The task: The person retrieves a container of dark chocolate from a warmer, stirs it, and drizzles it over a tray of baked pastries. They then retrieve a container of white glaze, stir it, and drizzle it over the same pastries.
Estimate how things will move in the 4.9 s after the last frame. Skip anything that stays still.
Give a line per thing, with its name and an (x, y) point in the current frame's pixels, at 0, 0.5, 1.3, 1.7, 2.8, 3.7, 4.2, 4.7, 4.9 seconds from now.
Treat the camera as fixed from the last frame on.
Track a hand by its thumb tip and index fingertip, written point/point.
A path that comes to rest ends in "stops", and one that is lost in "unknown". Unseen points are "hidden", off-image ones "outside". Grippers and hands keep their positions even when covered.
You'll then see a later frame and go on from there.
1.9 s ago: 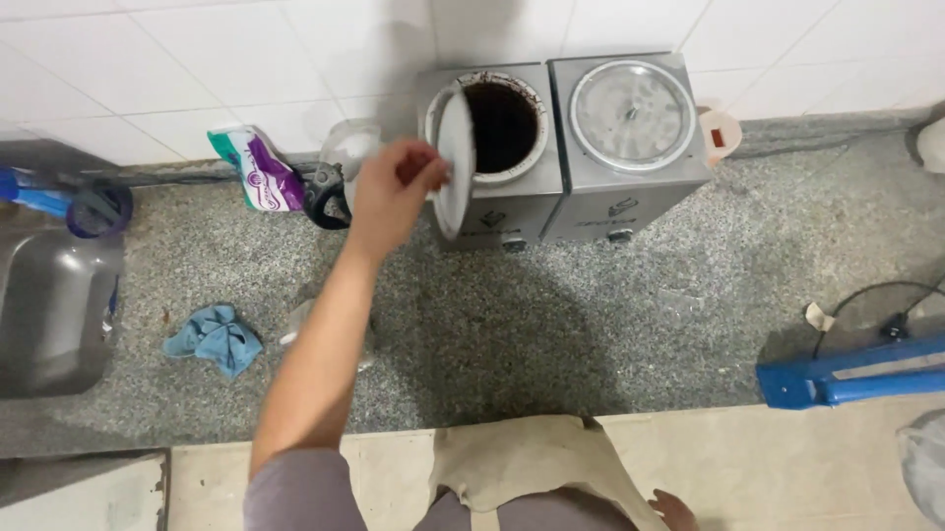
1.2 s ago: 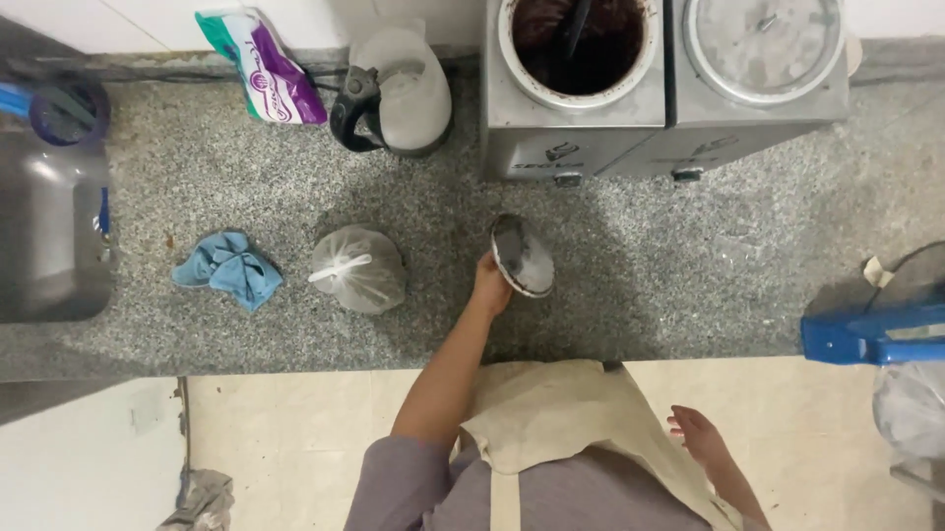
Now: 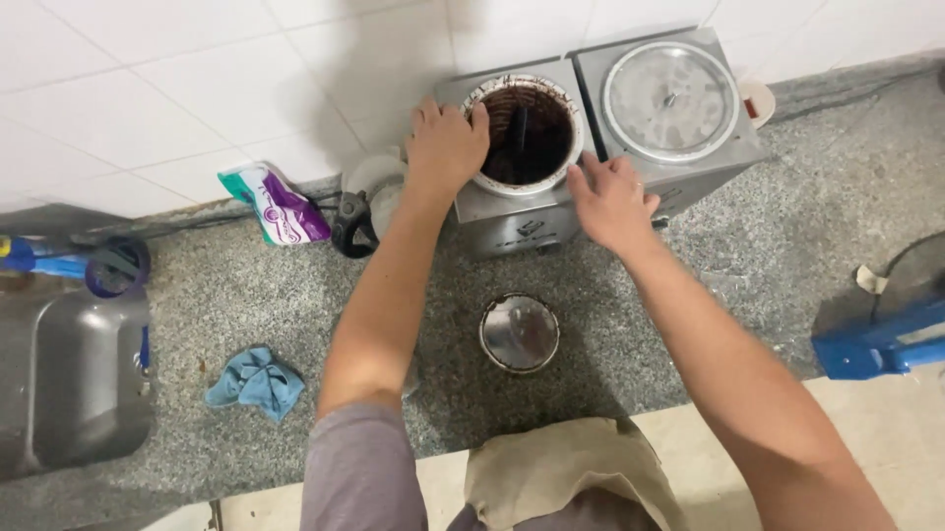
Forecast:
metal pot of dark chocolate: (521, 136) (519, 134) (515, 139) (516, 135) (708, 422) outside outside outside outside
black-handled spoon: (520, 130) (520, 130) (520, 130) (521, 129) (686, 377) hidden hidden hidden hidden
left hand: (479, 105)/(450, 116) (460, 86)/(471, 113) (464, 82)/(454, 104) (479, 72)/(468, 87) (719, 406)/(684, 385) outside outside outside outside
right hand: (573, 165)/(576, 159) (588, 148)/(586, 157) (587, 161)/(590, 181) (590, 161)/(594, 179) (727, 459)/(716, 432) outside outside outside outside

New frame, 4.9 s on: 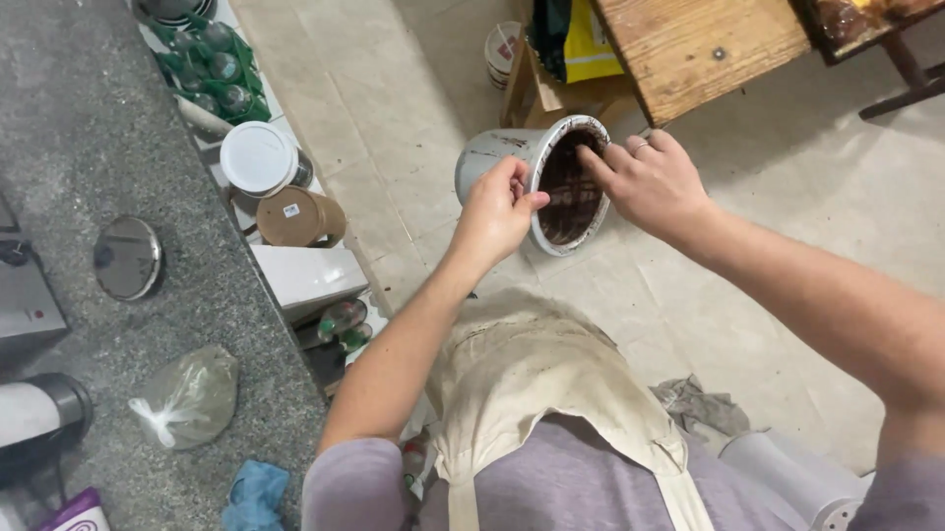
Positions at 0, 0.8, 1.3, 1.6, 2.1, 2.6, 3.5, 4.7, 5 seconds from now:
metal pot of dark chocolate: (537, 180) (677, 208) (689, 220) (697, 228) (711, 228) (706, 232) (744, 226) (802, 232) (777, 215)
left hand: (547, 195)/(528, 188) (683, 238)/(661, 231) (699, 252)/(678, 244) (694, 253)/(676, 242) (697, 256)/(682, 244) (677, 258)/(670, 245) (701, 210)/(703, 201) (754, 236)/(758, 229) (752, 229)/(751, 220)
right hand: (606, 184)/(586, 173) (746, 240)/(733, 234) (763, 252)/(751, 247) (744, 240)/(724, 231) (723, 242)/(707, 230) (744, 249)/(731, 233) (755, 251)/(752, 236) (772, 245)/(770, 251) (776, 232)/(774, 232)

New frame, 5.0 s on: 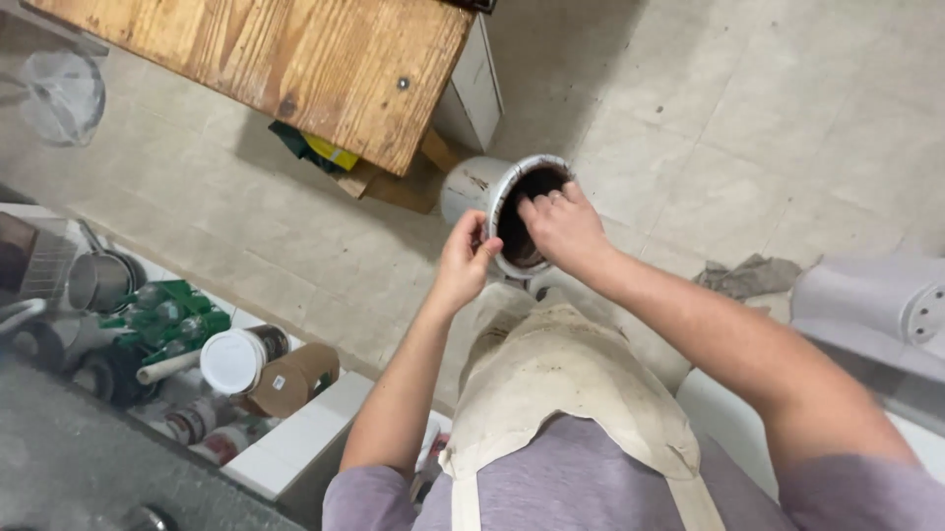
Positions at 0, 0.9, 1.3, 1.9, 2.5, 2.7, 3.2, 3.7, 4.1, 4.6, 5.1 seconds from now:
metal pot of dark chocolate: (511, 208) (591, 50) outside outside outside outside outside outside outside outside outside
left hand: (500, 234)/(494, 227) (604, 78)/(592, 75) outside outside outside outside outside outside outside outside outside
right hand: (530, 215)/(530, 215) (617, 104)/(615, 112) (702, 6)/(701, 16) outside outside outside outside outside outside outside outside

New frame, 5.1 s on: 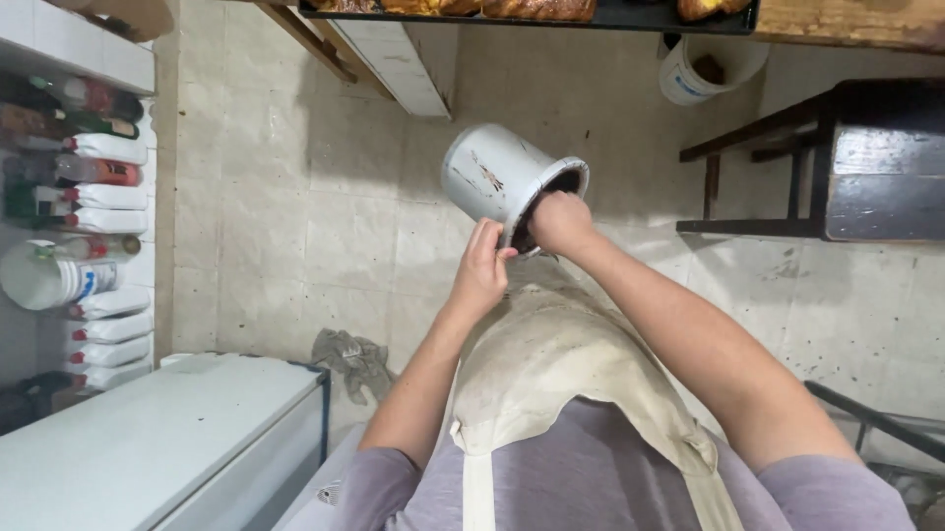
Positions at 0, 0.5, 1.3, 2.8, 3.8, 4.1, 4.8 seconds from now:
metal pot of dark chocolate: (514, 184) (517, 192) (497, 191) (519, 186) (543, 176) (526, 174) (407, 78)
left hand: (518, 246)/(506, 246) (519, 245)/(506, 245) (510, 243)/(494, 243) (530, 241)/(510, 239) (548, 235)/(529, 233) (532, 229)/(514, 226) (397, 134)/(379, 133)
right hand: (537, 212)/(545, 220) (533, 214)/(548, 224) (531, 204)/(540, 214) (543, 201)/(552, 210) (563, 204)/(572, 215) (540, 194)/(548, 208) (491, 53)/(490, 72)

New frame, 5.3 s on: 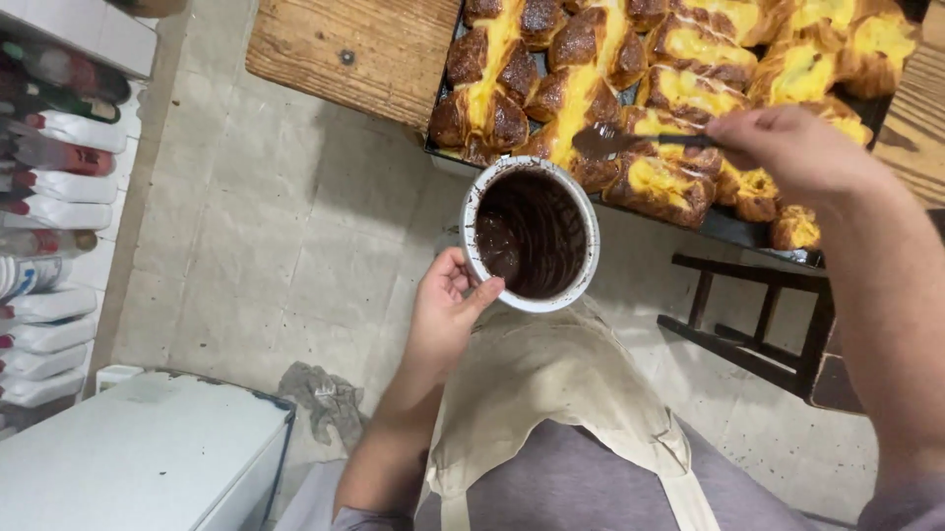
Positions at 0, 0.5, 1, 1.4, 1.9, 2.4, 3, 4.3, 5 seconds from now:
metal pot of dark chocolate: (529, 235) (470, 217) (455, 211) (455, 213) (460, 209) (470, 205) (467, 211) (445, 238) (458, 231)
black-handled spoon: (650, 140) (658, 59) (657, 52) (652, 33) (678, 55) (698, 71) (715, 34) (587, 125) (629, 124)
left hand: (501, 281)/(482, 272) (448, 272)/(431, 263) (433, 267)/(416, 259) (434, 267)/(417, 259) (438, 261)/(422, 256) (447, 257)/(431, 249) (446, 265)/(428, 255) (425, 290)/(409, 284) (435, 281)/(423, 271)
right hand: (717, 120)/(722, 163) (721, 17)/(736, 48) (715, 3)/(744, 43) outside/(729, 19) (737, 9)/(768, 48) (755, 32)/(765, 50) (764, 22)/(776, 46) (623, 102)/(632, 128) (672, 103)/(691, 134)

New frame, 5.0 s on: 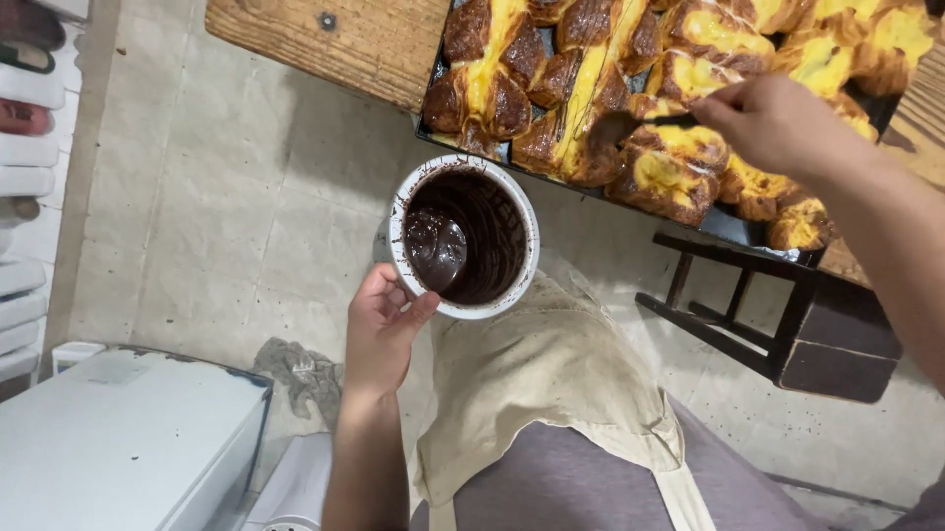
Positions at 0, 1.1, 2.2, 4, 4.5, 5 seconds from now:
metal pot of dark chocolate: (462, 237) (498, 218) (501, 240) (504, 197) (513, 188) (504, 194)
black-handled spoon: (650, 122) (679, 42) hidden hidden hidden outside
left hand: (438, 294)/(423, 281) (471, 279)/(451, 264) (514, 298)/(495, 293) (477, 261)/(453, 247) (482, 252)/(458, 240) (475, 258)/(456, 240)
right hand: (699, 102)/(716, 138) (716, 38)/(718, 75) (516, 253)/(526, 260) unknown

